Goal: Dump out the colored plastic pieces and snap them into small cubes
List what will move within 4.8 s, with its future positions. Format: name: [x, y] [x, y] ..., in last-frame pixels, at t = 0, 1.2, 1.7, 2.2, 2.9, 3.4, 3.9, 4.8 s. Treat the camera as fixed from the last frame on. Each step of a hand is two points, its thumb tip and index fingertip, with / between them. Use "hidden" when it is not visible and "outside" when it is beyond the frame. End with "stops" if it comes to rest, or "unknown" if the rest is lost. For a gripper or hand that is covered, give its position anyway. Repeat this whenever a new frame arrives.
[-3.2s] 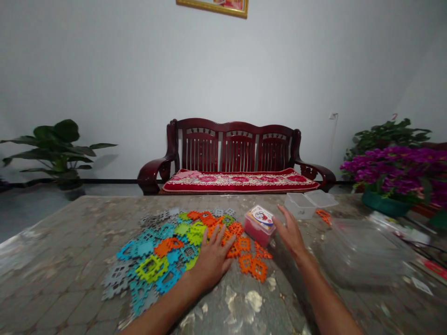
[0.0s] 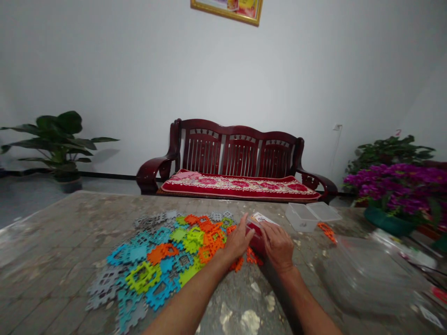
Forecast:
clear plastic box with cartoon-label lid: [259, 232] [255, 233] [225, 218] [202, 216] [227, 212] [253, 225] [274, 235] hidden
bunch of red plastic pieces: [256, 238] [254, 235] [220, 232] [195, 233] [211, 232] [210, 232] [214, 231] [214, 231]
left hand: [252, 232]/[248, 216] [243, 228]/[243, 221] [213, 218]/[220, 216] unknown
right hand: [263, 229]/[258, 223] [262, 217]/[257, 221] [225, 224]/[230, 209] [205, 224]/[210, 206] [227, 219]/[235, 205] unknown

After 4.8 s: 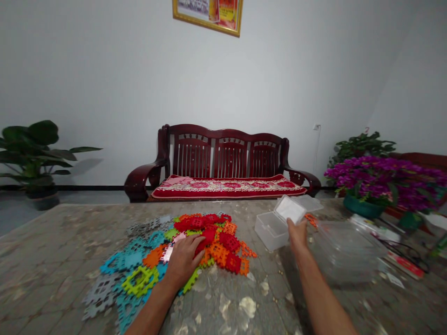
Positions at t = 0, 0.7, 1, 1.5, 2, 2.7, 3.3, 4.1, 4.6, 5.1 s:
clear plastic box with cartoon-label lid: hidden [284, 228] [297, 228] [310, 229] stops
bunch of red plastic pieces: [210, 231] [210, 231] [210, 231] [210, 231] [210, 231] [210, 231] [206, 230] [193, 227] [209, 222] hidden
pile of colored plastic snap pieces: [168, 259] [168, 259] [168, 259] [168, 259] [168, 259] [168, 259] [174, 257] [180, 258] [187, 254] [184, 255]
left hand: [202, 250]/[206, 240] [201, 249]/[205, 239] [201, 250]/[205, 240] [201, 249]/[205, 239] [200, 249]/[204, 239] [201, 249]/[204, 240] [179, 240]/[189, 228] [175, 233]/[175, 222] [195, 234]/[197, 220] [157, 231]/[161, 224]

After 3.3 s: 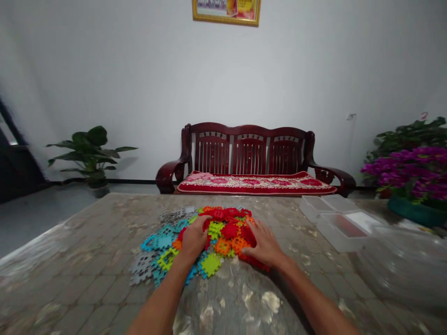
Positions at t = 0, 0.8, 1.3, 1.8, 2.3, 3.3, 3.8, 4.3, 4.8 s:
bunch of red plastic pieces: [227, 221] [214, 217] [230, 214] hidden hidden hidden hidden hidden hidden
pile of colored plastic snap pieces: [199, 244] [201, 244] [208, 242] [206, 243] [202, 247] [209, 250] [215, 245] [214, 246] [211, 246]
left hand: [203, 229]/[211, 219] [199, 222]/[199, 212] [217, 225]/[219, 212] [184, 219]/[186, 213] [183, 249]/[182, 225] [221, 222]/[219, 219] [236, 205]/[229, 201] [229, 214]/[228, 211] [225, 223]/[227, 216]
right hand: [243, 250]/[246, 222] [247, 224]/[245, 222] [252, 219]/[249, 220] [270, 218]/[268, 218] [268, 221]/[266, 221] [247, 222]/[242, 220] [262, 221]/[259, 218] [262, 225]/[257, 222] [264, 224]/[258, 222]

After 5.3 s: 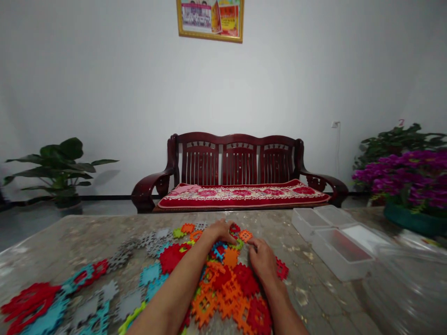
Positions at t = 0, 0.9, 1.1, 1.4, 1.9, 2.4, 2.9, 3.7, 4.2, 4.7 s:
pile of colored plastic snap pieces: [178, 281] [163, 300] [160, 296] [154, 293] [148, 303] [150, 297] [132, 303] [108, 305] [60, 324] [81, 308]
left hand: [236, 247]/[234, 227] [169, 264]/[174, 250] outside/[172, 280] [147, 329]/[165, 304] [196, 330]/[201, 294] [255, 334]/[247, 288] outside/[215, 286] outside/[170, 304] outside/[136, 311] [210, 226]/[209, 217]
right hand: [253, 248]/[246, 243] [211, 287]/[218, 246] [210, 286]/[210, 253] [215, 271]/[211, 266] [253, 240]/[252, 237] [255, 264]/[251, 257] [248, 270]/[245, 263] stops

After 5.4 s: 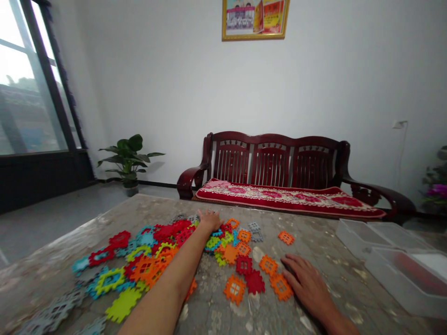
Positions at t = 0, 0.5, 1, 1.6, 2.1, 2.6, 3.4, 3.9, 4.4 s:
pile of colored plastic snap pieces: [155, 261] [147, 263] [146, 267] [149, 263] [152, 259] [143, 261] [144, 264] [140, 259] [142, 263]
left hand: [224, 220]/[220, 215] [201, 219]/[195, 215] [182, 213]/[181, 206] [105, 291]/[93, 279] [122, 253]/[113, 245] [208, 263]/[208, 245] [245, 274]/[244, 252] [211, 256]/[213, 242] [266, 255]/[263, 237]
right hand: [285, 271]/[280, 262] [286, 272]/[281, 262] [286, 272]/[282, 261] [286, 272]/[281, 261] [286, 270]/[281, 260] [286, 271]/[281, 261] [265, 268]/[261, 257] [289, 252]/[280, 249] [292, 251]/[282, 250]

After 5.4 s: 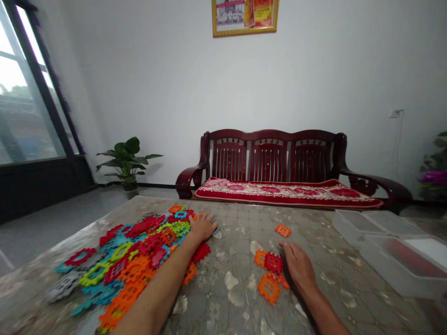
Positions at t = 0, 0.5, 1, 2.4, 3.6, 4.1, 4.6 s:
pile of colored plastic snap pieces: [136, 259] [145, 257] [144, 260] [137, 257] [132, 265] stops
orange square plastic piece: [283, 230] [283, 230] [251, 225] [197, 221] stops
left hand: [216, 222]/[214, 215] [289, 236]/[282, 223] [264, 233]/[259, 223] [193, 211]/[191, 209] [226, 225]/[224, 216] [228, 248]/[225, 235] [224, 261]/[225, 244]
right hand: [286, 244]/[277, 247] [314, 241]/[303, 236] [310, 241]/[300, 239] [306, 242]/[299, 242] stops

